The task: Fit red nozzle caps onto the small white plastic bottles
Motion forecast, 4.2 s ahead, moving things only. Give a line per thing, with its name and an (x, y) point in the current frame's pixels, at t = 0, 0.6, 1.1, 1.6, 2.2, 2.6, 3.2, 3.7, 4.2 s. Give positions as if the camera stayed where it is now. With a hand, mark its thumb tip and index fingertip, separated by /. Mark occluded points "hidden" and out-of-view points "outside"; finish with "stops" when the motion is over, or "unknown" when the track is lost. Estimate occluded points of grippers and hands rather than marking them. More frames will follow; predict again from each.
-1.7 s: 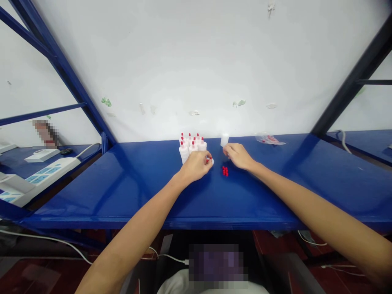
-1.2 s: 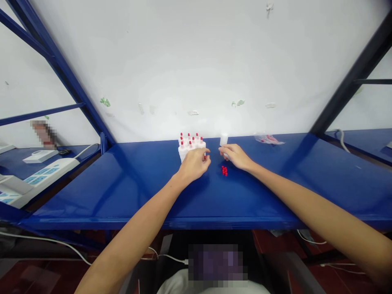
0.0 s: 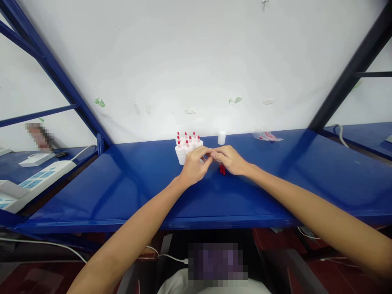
left hand: (213, 156)/(216, 156) (214, 159)/(218, 157) (206, 151)/(202, 152) (213, 162)/(215, 157) (217, 169)/(227, 168) (218, 170)/(222, 170) (218, 162)/(220, 161) (213, 157)/(217, 155) (216, 160)/(220, 158)
right hand: (210, 153)/(217, 163) (212, 156)/(215, 164) (219, 145)/(220, 154) (217, 142)/(219, 153) (216, 145)/(218, 155) (215, 147)/(217, 156) (216, 146)/(220, 157) (211, 154)/(219, 163) (215, 156)/(219, 160)

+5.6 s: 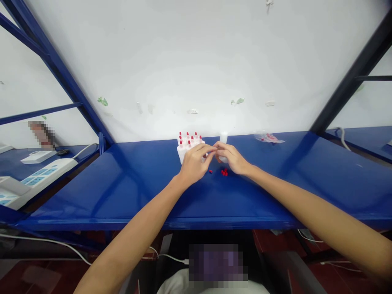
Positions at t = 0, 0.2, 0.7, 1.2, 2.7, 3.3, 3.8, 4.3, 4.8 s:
white nozzle lid: hidden hidden hidden hidden (203, 145) (205, 156) (204, 152) stops
small red cap: (211, 171) (211, 171) (211, 171) (211, 171) (211, 171) (211, 171) (216, 162) (217, 155) (218, 154)
left hand: (213, 152)/(216, 150) (217, 156)/(220, 155) (217, 160)/(221, 151) (217, 162)/(224, 155) (203, 144)/(204, 141) (210, 158)/(213, 156) (214, 163)/(215, 162) (215, 158)/(219, 157) (218, 157)/(219, 155)
right hand: (218, 151)/(216, 154) (217, 153)/(215, 153) (217, 157)/(214, 159) (218, 158)/(215, 163) (222, 150)/(217, 148) (216, 147)/(212, 150) (220, 149)/(224, 160) stops

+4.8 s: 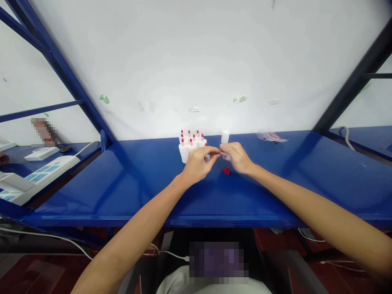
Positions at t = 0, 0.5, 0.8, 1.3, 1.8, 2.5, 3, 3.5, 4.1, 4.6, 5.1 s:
stack of white nozzle lids: (225, 136) (225, 136) (225, 136) (225, 136) (225, 136) (228, 140) (230, 149) (229, 151) stops
white nozzle lid: (225, 156) (226, 158) (218, 148) (206, 131) (207, 142) (206, 146) stops
small red cap: (219, 153) (212, 145) (208, 139) (200, 131) (202, 135) (204, 140) stops
left hand: (220, 155)/(221, 153) (221, 157)/(219, 164) (225, 157)/(222, 166) (203, 134)/(202, 133) (206, 137)/(207, 135) (207, 143)/(208, 137) (222, 166)/(222, 170) (222, 170)/(224, 169) (232, 174)/(228, 168) (228, 173)/(227, 171) (223, 172)/(223, 172)
right hand: (221, 145)/(226, 159) (222, 147)/(229, 161) (222, 151)/(231, 162) (226, 135)/(230, 135) (225, 141)/(227, 126) (226, 138)/(226, 137) (225, 143)/(225, 143) (222, 149)/(219, 148) (223, 150)/(219, 150) stops

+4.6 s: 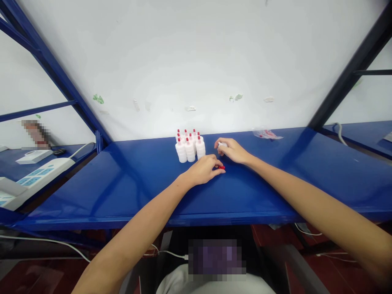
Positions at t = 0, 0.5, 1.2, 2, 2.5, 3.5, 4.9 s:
small red cap: hidden (219, 168) (214, 151) (209, 156) (207, 158) hidden hidden
left hand: (225, 171)/(224, 170) (220, 170)/(221, 170) (216, 153)/(217, 151) (214, 156)/(217, 156) (209, 160)/(210, 159) (214, 157)/(221, 153) (206, 146)/(205, 144)
right hand: (219, 149)/(216, 149) (219, 151)/(216, 152) (217, 156)/(217, 157) (212, 154)/(213, 160) (220, 146)/(223, 155) (215, 154)/(215, 160) (221, 145)/(219, 154)

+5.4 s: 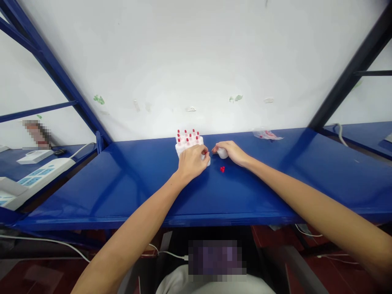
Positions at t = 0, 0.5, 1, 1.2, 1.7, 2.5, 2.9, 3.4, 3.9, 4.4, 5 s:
white nozzle lid: hidden hidden hidden hidden hidden hidden hidden (208, 145) (206, 154) stops
small red cap: hidden hidden hidden (222, 167) (215, 150) hidden hidden (202, 142) (204, 148) stops
left hand: (206, 154)/(207, 153) (219, 168)/(221, 167) (219, 169)/(221, 168) (220, 170)/(222, 169) (215, 153)/(215, 151) (217, 161)/(220, 157) (215, 155)/(216, 154) (206, 144)/(204, 144) (209, 150)/(205, 152) (220, 166)/(220, 165) (223, 169)/(223, 168)
right hand: (216, 144)/(216, 152) (217, 144)/(216, 153) (217, 142)/(219, 153) (217, 142)/(218, 154) (216, 144)/(217, 156) (217, 155)/(218, 160) (214, 150)/(213, 155) (216, 146)/(213, 152) (218, 151)/(213, 150) (220, 156)/(212, 150) (218, 155)/(211, 150)

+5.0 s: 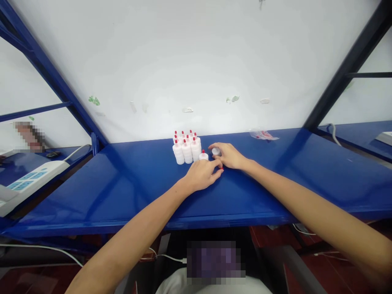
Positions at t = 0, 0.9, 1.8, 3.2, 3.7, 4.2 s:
small red cap: (221, 167) (213, 149) hidden (202, 147) (202, 147) hidden
small red cap: (221, 170) (221, 170) (221, 170) (221, 170) (215, 159) (208, 147)
left hand: (221, 170)/(221, 169) (212, 154)/(213, 151) (212, 161)/(217, 156) (218, 165)/(222, 164) (223, 172)/(225, 168) (211, 152)/(211, 149)
right hand: (215, 156)/(208, 151) (215, 156)/(212, 152) (213, 156)/(218, 159) (213, 145)/(213, 151) (214, 149)/(212, 151) (209, 151)/(205, 150)

